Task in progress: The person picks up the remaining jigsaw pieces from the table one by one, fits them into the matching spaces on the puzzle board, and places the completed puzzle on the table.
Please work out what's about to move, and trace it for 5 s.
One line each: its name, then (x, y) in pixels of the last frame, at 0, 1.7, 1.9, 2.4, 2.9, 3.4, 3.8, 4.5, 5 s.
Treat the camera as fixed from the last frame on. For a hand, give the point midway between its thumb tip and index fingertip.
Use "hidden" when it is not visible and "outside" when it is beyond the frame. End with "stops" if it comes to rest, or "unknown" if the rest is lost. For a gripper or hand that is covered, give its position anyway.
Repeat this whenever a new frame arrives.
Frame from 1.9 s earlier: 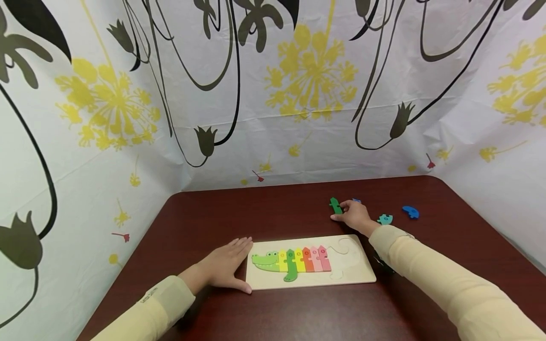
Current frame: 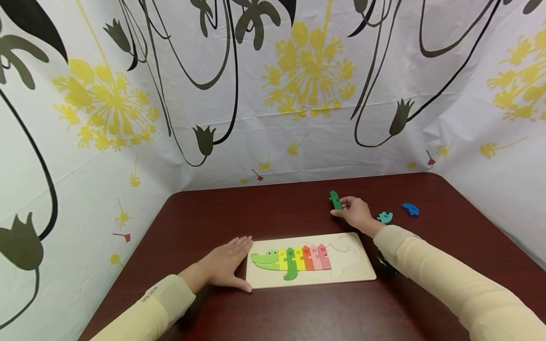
dark green puzzle piece: (336, 201) (341, 203) (342, 205) (344, 213) (343, 223) (342, 233) (341, 240) (337, 252) (336, 255)
right hand: (341, 206) (346, 211) (347, 213) (349, 222) (348, 232) (347, 243) (345, 250) (343, 263) (342, 266)

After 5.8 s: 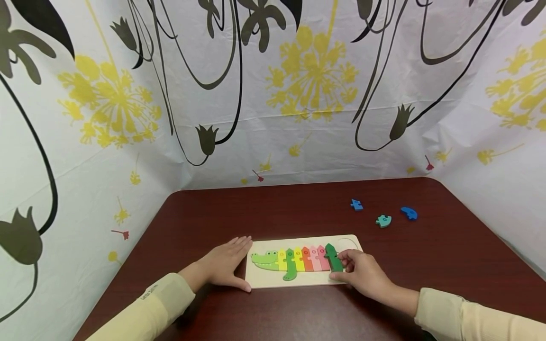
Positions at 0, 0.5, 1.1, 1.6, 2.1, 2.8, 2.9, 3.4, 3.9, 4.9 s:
right hand: (339, 270) (338, 271) (337, 272) (337, 272) (337, 273) (338, 273) (338, 273) (339, 268) (342, 256) (350, 231)

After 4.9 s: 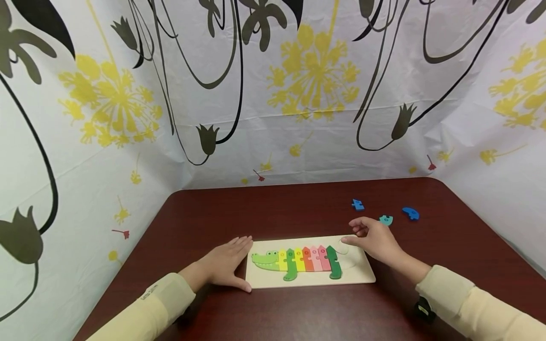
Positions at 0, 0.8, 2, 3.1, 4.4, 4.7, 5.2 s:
right hand: (351, 232) (361, 212) (366, 196) (364, 203) stops

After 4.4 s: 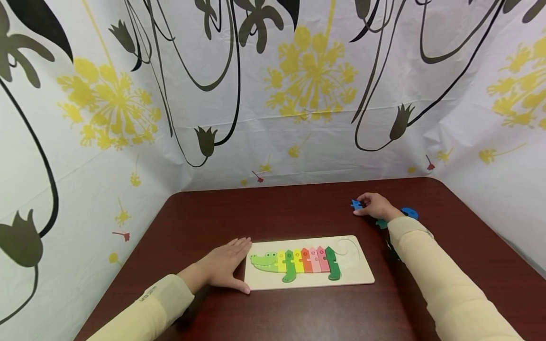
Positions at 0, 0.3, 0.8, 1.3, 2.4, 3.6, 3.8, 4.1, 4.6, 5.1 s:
small blue puzzle piece: (357, 205) (357, 205) (357, 204) (357, 203) (359, 199) (363, 210) (362, 214) (360, 218) (357, 225) (353, 232)
right hand: (362, 206) (361, 206) (362, 207) (362, 206) (363, 201) (367, 212) (366, 215) (364, 220) (361, 228) (358, 234)

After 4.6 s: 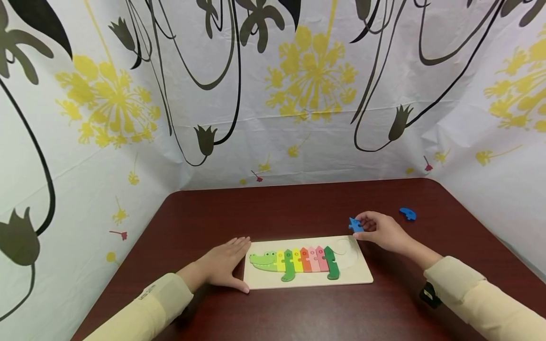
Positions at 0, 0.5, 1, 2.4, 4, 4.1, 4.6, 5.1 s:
small blue puzzle piece: (356, 224) (353, 231) (349, 241) (342, 257) (341, 258) stops
right hand: (360, 227) (357, 234) (352, 244) (345, 261) (343, 264) stops

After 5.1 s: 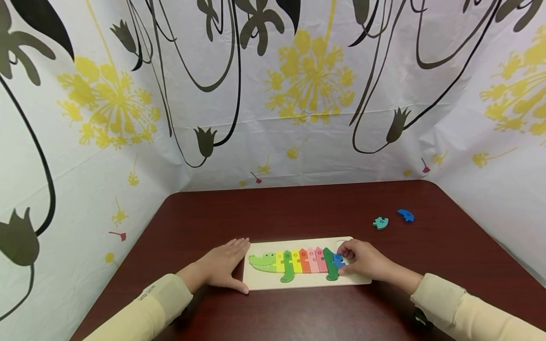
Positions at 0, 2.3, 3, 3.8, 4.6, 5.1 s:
right hand: (342, 265) (360, 237) (376, 224) (389, 222) stops

